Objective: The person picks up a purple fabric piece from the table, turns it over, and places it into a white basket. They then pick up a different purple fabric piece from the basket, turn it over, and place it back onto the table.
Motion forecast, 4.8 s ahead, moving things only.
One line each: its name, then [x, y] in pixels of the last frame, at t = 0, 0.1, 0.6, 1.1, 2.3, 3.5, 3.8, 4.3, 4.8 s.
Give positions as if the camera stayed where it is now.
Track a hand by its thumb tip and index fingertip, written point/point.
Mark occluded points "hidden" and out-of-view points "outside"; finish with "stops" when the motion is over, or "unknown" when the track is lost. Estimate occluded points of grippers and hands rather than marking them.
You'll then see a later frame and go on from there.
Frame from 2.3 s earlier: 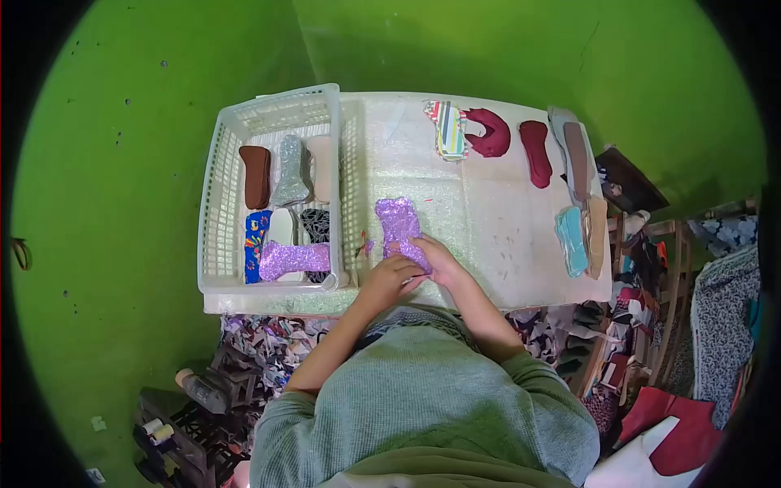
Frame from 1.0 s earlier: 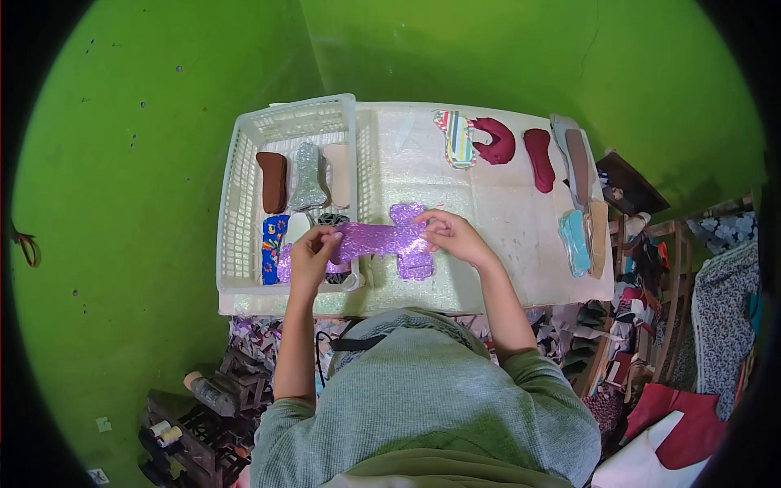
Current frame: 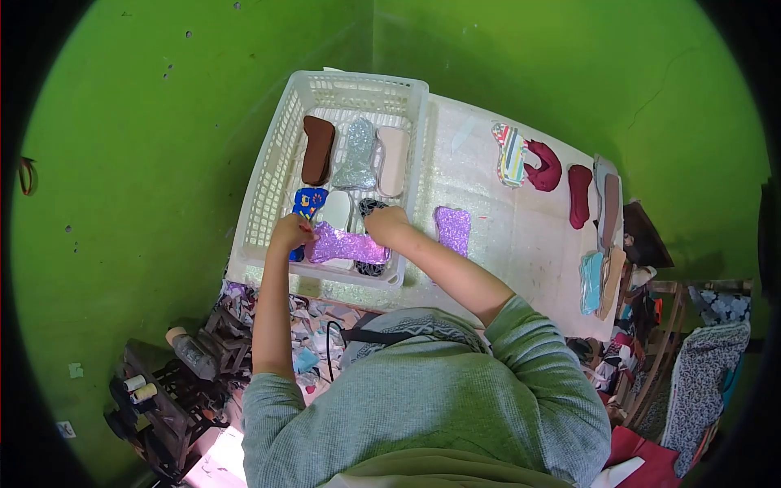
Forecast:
purple glitter fabric piece: [453, 232] [453, 232] [453, 232] [453, 232] [453, 232] [453, 232] [475, 248] [487, 253] [498, 272]
left hand: [316, 239]/[309, 233] [316, 241]/[310, 233] [318, 231]/[314, 225] [326, 249]/[334, 237] [456, 281]/[463, 265] [449, 283]/[455, 272] [459, 274]/[459, 267] [474, 288]/[481, 281] [468, 242]/[464, 226]
right hand: [381, 234]/[379, 230] [382, 235]/[380, 231] [380, 236]/[377, 233] [369, 246]/[356, 248] [486, 280]/[482, 272] [486, 280]/[480, 273] [477, 282]/[470, 279] [481, 257]/[469, 251] [489, 272]/[473, 270]

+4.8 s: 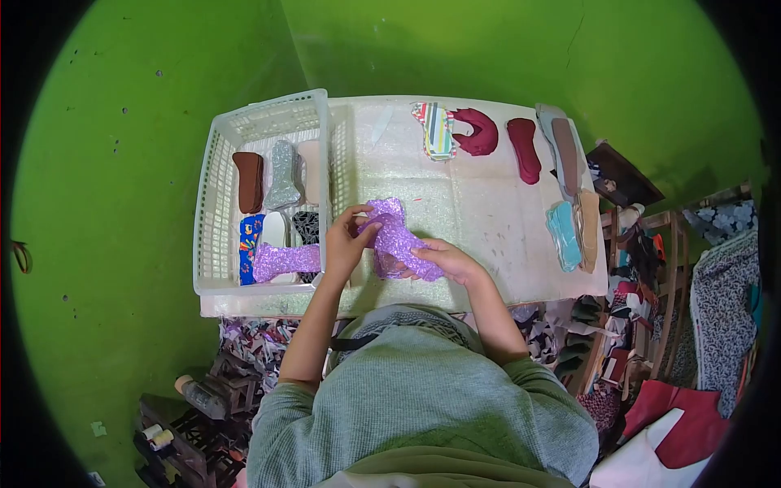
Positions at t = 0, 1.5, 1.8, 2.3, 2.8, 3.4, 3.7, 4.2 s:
purple glitter fabric piece: [400, 245] [278, 246] [288, 259] stops
left hand: [379, 225]/[372, 210] [246, 250]/[240, 245] [257, 259]/[249, 252] [265, 267]/[255, 257] [268, 264]/[272, 256] [261, 247]/[264, 238] [314, 250]/[318, 239] [395, 273]/[398, 257]
right hand: [413, 251]/[399, 252] [298, 228]/[306, 226] [311, 241]/[309, 236] [315, 245]/[314, 239] [303, 253]/[297, 256] [302, 230]/[290, 230] [359, 233]/[354, 228] [422, 258]/[418, 253]

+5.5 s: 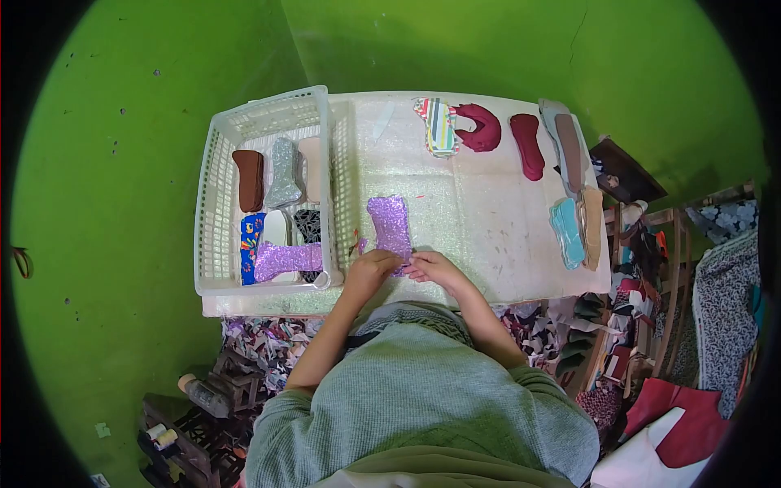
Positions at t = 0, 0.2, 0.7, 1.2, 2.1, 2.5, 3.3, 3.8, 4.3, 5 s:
purple glitter fabric piece: [390, 229] [391, 230] [391, 229] [391, 227] [413, 253] [415, 242] [312, 231] [284, 249] [289, 258] [289, 259]
left hand: [395, 268]/[398, 260] [397, 273]/[399, 262] [396, 273]/[400, 253] [400, 264]/[401, 256] [398, 242]/[395, 231] [386, 239]/[384, 235] [269, 234]/[271, 233] [255, 251]/[251, 251] [263, 262]/[257, 259] [261, 255]/[259, 248]
right hand: [410, 259]/[404, 261] [411, 265]/[405, 265] [408, 269]/[408, 266] [411, 250]/[402, 255] [438, 258]/[424, 246] [450, 241]/[446, 236] [347, 219]/[347, 213] [306, 230]/[306, 231] [309, 235]/[310, 236] [301, 245]/[296, 244]

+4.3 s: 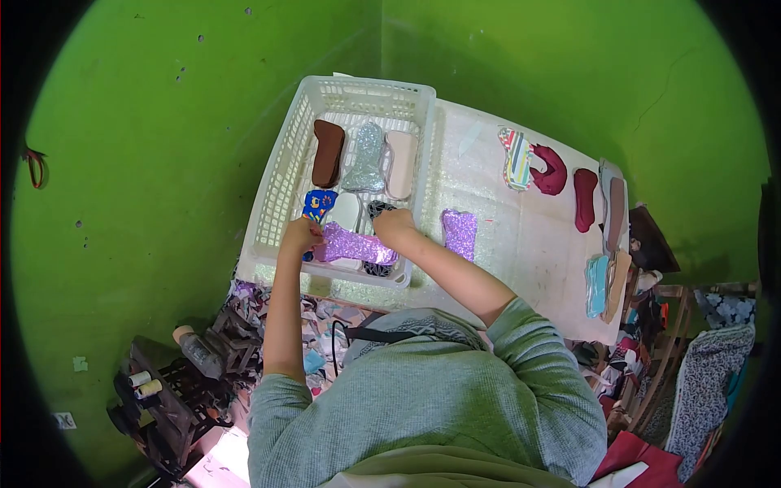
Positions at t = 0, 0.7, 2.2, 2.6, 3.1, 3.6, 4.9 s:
left hand: [325, 242]/[319, 237] [326, 234]/[325, 226] [468, 288]/[472, 274] [464, 288]/[466, 275] [463, 275]/[463, 267] [471, 271]/[468, 259] [440, 234]/[435, 230]
right hand: [388, 230]/[385, 230] [376, 237]/[370, 234] [491, 276]/[493, 273] [491, 286]/[492, 284] [478, 273]/[471, 278] [480, 263]/[472, 255] [508, 250]/[504, 245]

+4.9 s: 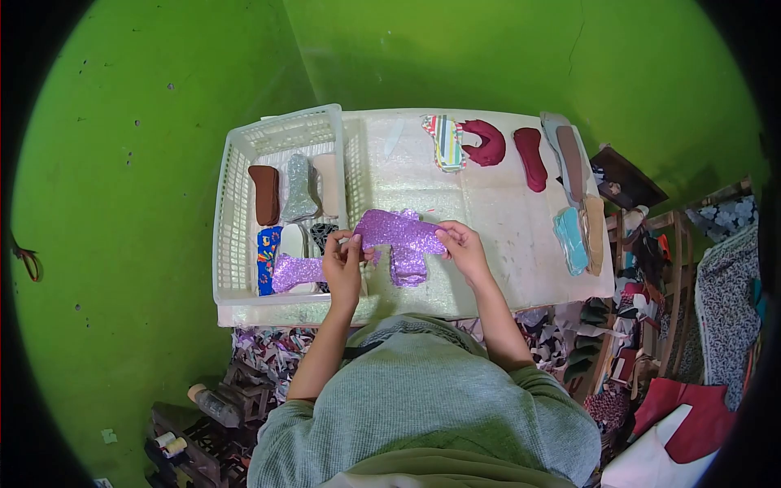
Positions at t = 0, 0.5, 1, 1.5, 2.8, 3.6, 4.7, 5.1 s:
purple glitter fabric piece: [400, 232] [361, 232] [288, 255] [304, 270] stops
purple glitter fabric piece: [408, 260] [408, 260] [408, 260] [408, 260] [408, 260] [408, 260] [404, 241] [411, 250]
left hand: [357, 237]/[353, 235] [313, 242]/[312, 242] [259, 267]/[257, 268] [273, 284]/[270, 280] [285, 283]/[290, 271] [396, 276]/[400, 268] [413, 275]/[413, 269] [405, 253]/[384, 238]
right hand: [437, 233]/[434, 229] [398, 231]/[398, 230] [313, 249]/[314, 243] [328, 251]/[327, 248] [324, 267]/[326, 263] [420, 248]/[414, 241] [417, 262]/[410, 265] [423, 260]/[410, 255]

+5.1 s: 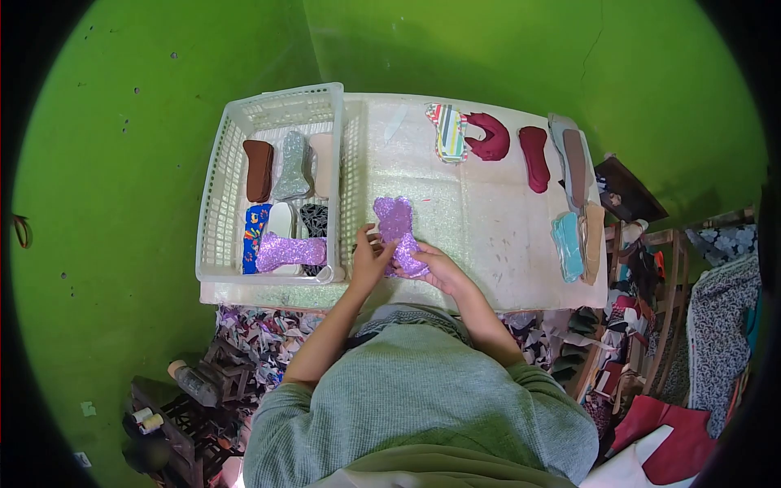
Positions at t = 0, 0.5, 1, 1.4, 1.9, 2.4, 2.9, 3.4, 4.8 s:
purple glitter fabric piece: [402, 239] [416, 236] [397, 235] [367, 233] [309, 238] [284, 246] stops
left hand: [396, 241]/[374, 225] [393, 222]/[391, 219] [360, 225]/[366, 226] [327, 232]/[326, 227] [274, 237]/[276, 242] [261, 248]/[253, 245] [269, 253]/[261, 247] [267, 250]/[260, 242] [273, 249]/[279, 242]
right hand: [413, 251]/[400, 244] [439, 241]/[434, 241] [441, 227]/[430, 229] [414, 220]/[409, 215] [351, 224]/[350, 219] [309, 230]/[310, 229] [316, 234]/[317, 235] [319, 240]/[318, 238] [305, 249]/[297, 251]

